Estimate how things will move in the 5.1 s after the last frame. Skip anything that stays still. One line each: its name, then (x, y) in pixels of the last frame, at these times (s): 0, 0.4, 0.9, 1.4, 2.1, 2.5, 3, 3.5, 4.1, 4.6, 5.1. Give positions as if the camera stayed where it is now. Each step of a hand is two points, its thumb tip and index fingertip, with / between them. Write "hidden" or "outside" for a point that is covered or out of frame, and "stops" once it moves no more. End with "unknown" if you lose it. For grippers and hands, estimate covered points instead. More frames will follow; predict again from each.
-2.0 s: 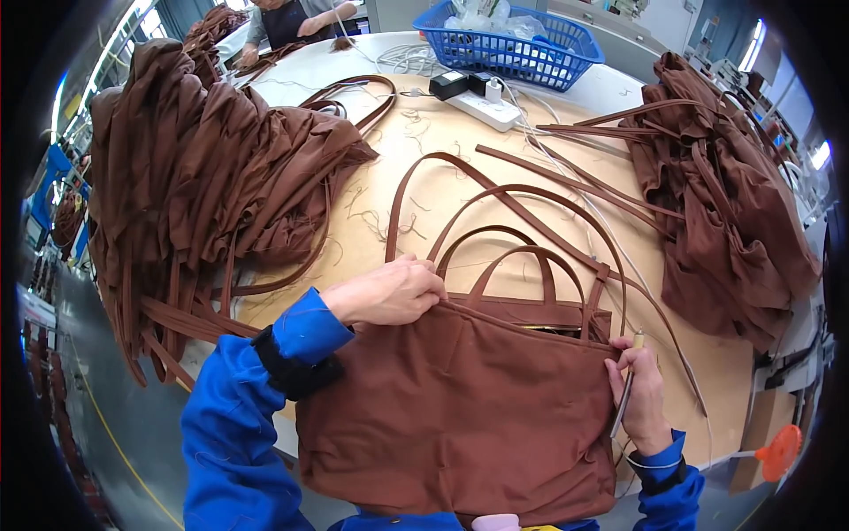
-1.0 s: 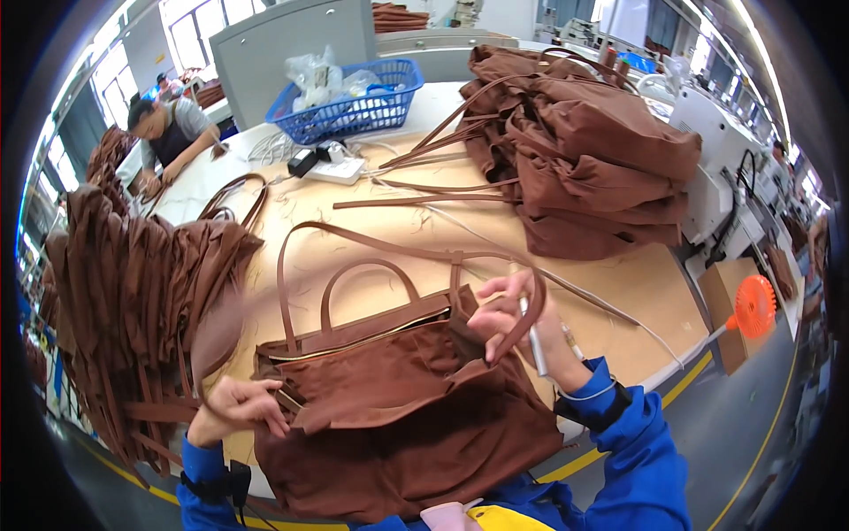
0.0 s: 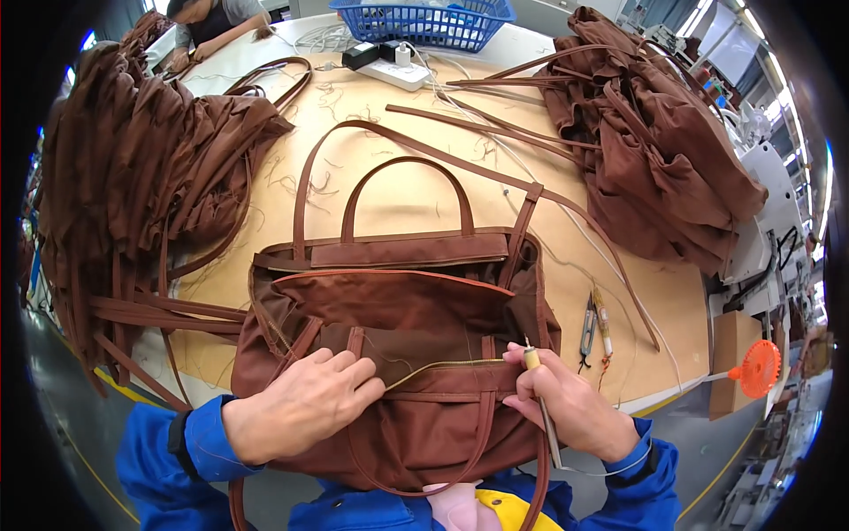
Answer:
brown tote bag: (398, 361) (396, 356) (368, 352) (373, 357) (365, 352) stops
corded silver thread burner pen: (544, 402) (550, 408) (513, 418) (523, 411) (538, 343) (535, 333) (524, 374) (509, 395) stops
left hand: (350, 405)/(362, 393) (336, 407)/(350, 399) (286, 428)/(314, 404) (418, 367)/(409, 328) (421, 350)/(415, 314) (422, 360)/(435, 308) (450, 449)/(460, 414) (430, 385)/(420, 372) (417, 352)/(407, 349) (439, 368)/(430, 357) (430, 351)/(424, 341)
right hand: (514, 400)/(522, 389) (508, 406)/(525, 400) (478, 430)/(488, 420) (480, 416)/(499, 409) (510, 328)/(524, 325) (504, 320)/(521, 317) (472, 368)/(499, 360) (468, 389)/(483, 384) stops

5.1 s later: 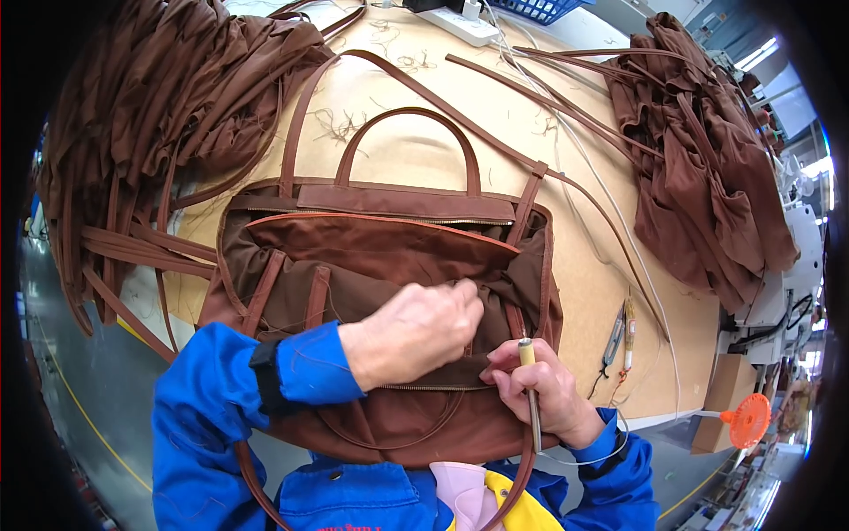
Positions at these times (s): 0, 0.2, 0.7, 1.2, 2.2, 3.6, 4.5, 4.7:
corded silver thread burner pen: (532, 394) (533, 394) (535, 394) (534, 394) (535, 394) (534, 392) (626, 364) (627, 363)
left hand: (457, 333)/(453, 321) (448, 296)/(446, 289) (452, 347)/(447, 333) (440, 296)/(447, 285) (420, 256)/(425, 246) (438, 332)/(436, 324) (454, 374)/(417, 341) (465, 373)/(413, 337)
right hand: (488, 380)/(510, 381) (493, 374)/(513, 380) (496, 374)/(515, 380) (490, 377)/(514, 382) (490, 378)/(514, 383) (490, 375)/(514, 377) (629, 336)/(634, 332) (630, 340)/(633, 334)

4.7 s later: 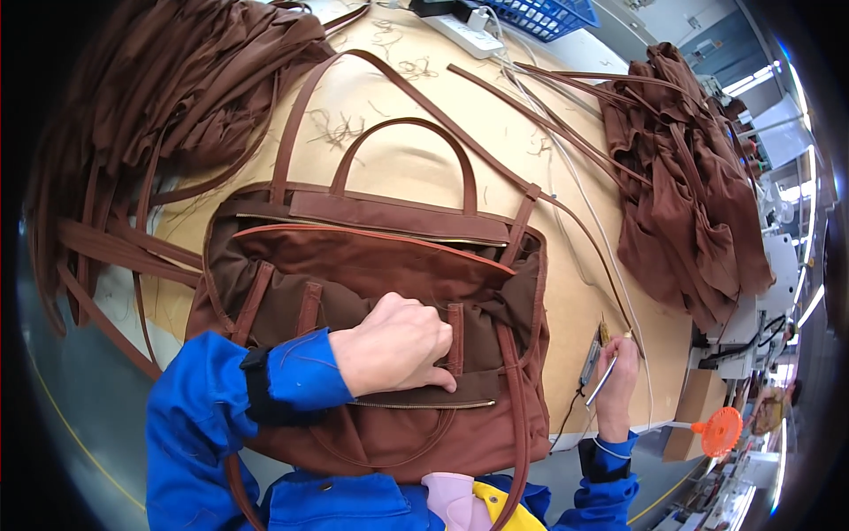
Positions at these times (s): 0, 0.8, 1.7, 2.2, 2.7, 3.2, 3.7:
corded silver thread burner pen: (604, 378) (530, 406) (524, 397) (562, 414) (588, 423) (555, 401) (530, 394)
yellow-handled awl: (606, 340) (495, 362) (488, 359) (513, 383) (533, 391) (515, 346) (494, 349)
left hand: (455, 391)/(402, 354) (459, 395)/(415, 353) (457, 394)/(413, 353) (458, 394)/(416, 352) (460, 387)/(426, 344) stops
right hand: (606, 356)/(611, 351) (511, 395)/(512, 387) (501, 382)/(503, 375) (506, 398)/(548, 399) (539, 404)/(588, 391) (525, 376)/(538, 372) (514, 378)/(514, 372)

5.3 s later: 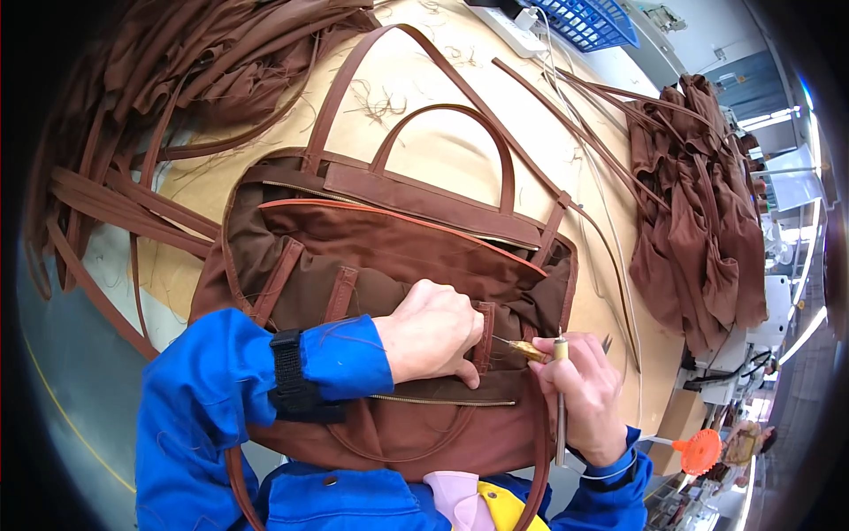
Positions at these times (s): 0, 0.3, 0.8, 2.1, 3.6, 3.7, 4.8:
corded silver thread burner pen: (561, 400) (546, 396) (564, 397) (551, 391) (615, 418) (600, 408) (543, 394)
yellow-handled awl: (532, 352) (515, 349) (531, 350) (514, 354) (575, 372) (558, 360) (516, 350)
left hand: (476, 389)/(442, 339) (479, 387)/(442, 336) (480, 381)/(438, 333) (479, 376)/(435, 350) (479, 370)/(437, 350) (475, 370)/(435, 351) (483, 369)/(438, 348)
right hand: (539, 372)/(551, 373) (528, 374)/(533, 368) (536, 373)/(556, 376) (514, 366)/(540, 371) (544, 375)/(580, 386) (546, 370)/(579, 380) (527, 373)/(530, 367)

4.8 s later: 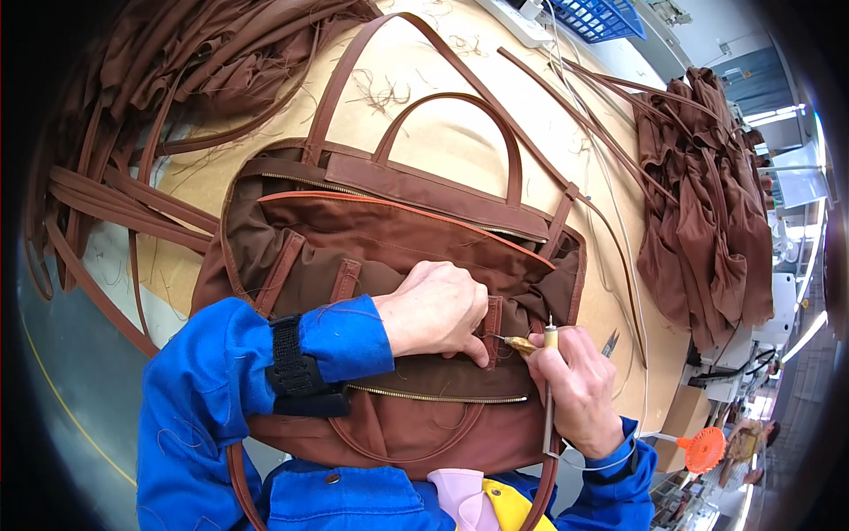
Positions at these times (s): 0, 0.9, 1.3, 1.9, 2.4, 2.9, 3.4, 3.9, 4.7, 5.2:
corded silver thread burner pen: (549, 390) (556, 389) (548, 392) (546, 394) (559, 393) (564, 396) (553, 393) (554, 389) (564, 395) (569, 391)
right hand: (534, 369)/(536, 363) (536, 365)/(544, 360) (537, 374)/(538, 366) (536, 378)/(537, 369) (524, 362)/(543, 367) (547, 378)/(550, 369) (538, 376)/(540, 368) (533, 367)/(539, 364) (525, 359)/(556, 373) (547, 366)/(558, 363)

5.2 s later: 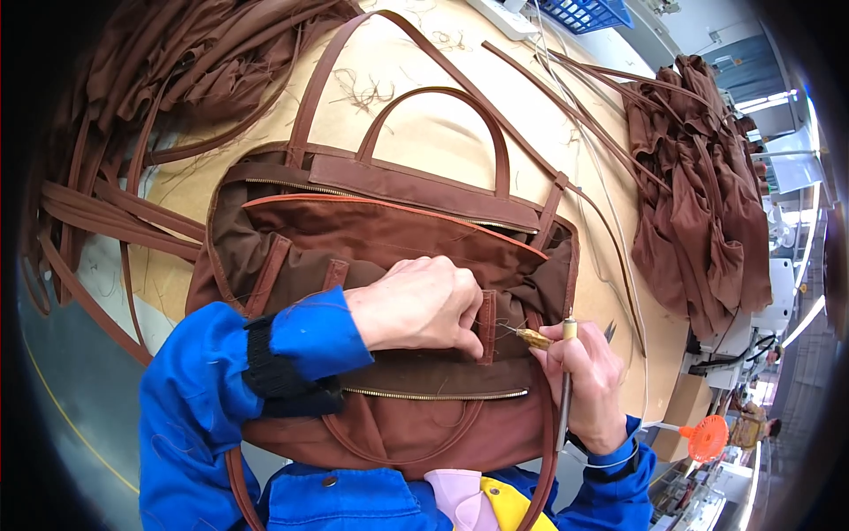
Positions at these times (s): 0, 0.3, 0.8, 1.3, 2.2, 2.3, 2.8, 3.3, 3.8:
corded silver thread burner pen: (566, 385) (567, 391) (559, 393) (549, 394) (542, 396) (542, 397) (534, 395) (536, 393) (570, 406)
yellow-handled awl: (535, 339) (540, 346) (532, 348) (524, 346) (521, 346) (520, 347) (517, 343) (515, 343) (531, 357)
left hand: (474, 351)/(442, 325) (473, 329)/(468, 306) (466, 326)/(459, 316) (467, 319)/(460, 311) (471, 325)/(457, 315) (471, 324)/(457, 313) (468, 319)/(460, 313) stops
right hand: (543, 360)/(554, 357) (546, 365)/(556, 364) (541, 370)/(545, 364) (532, 377)/(535, 367) (530, 377)/(532, 368) (529, 377)/(531, 368) (524, 374)/(527, 371) (527, 372)/(527, 366) (517, 369)/(548, 379)

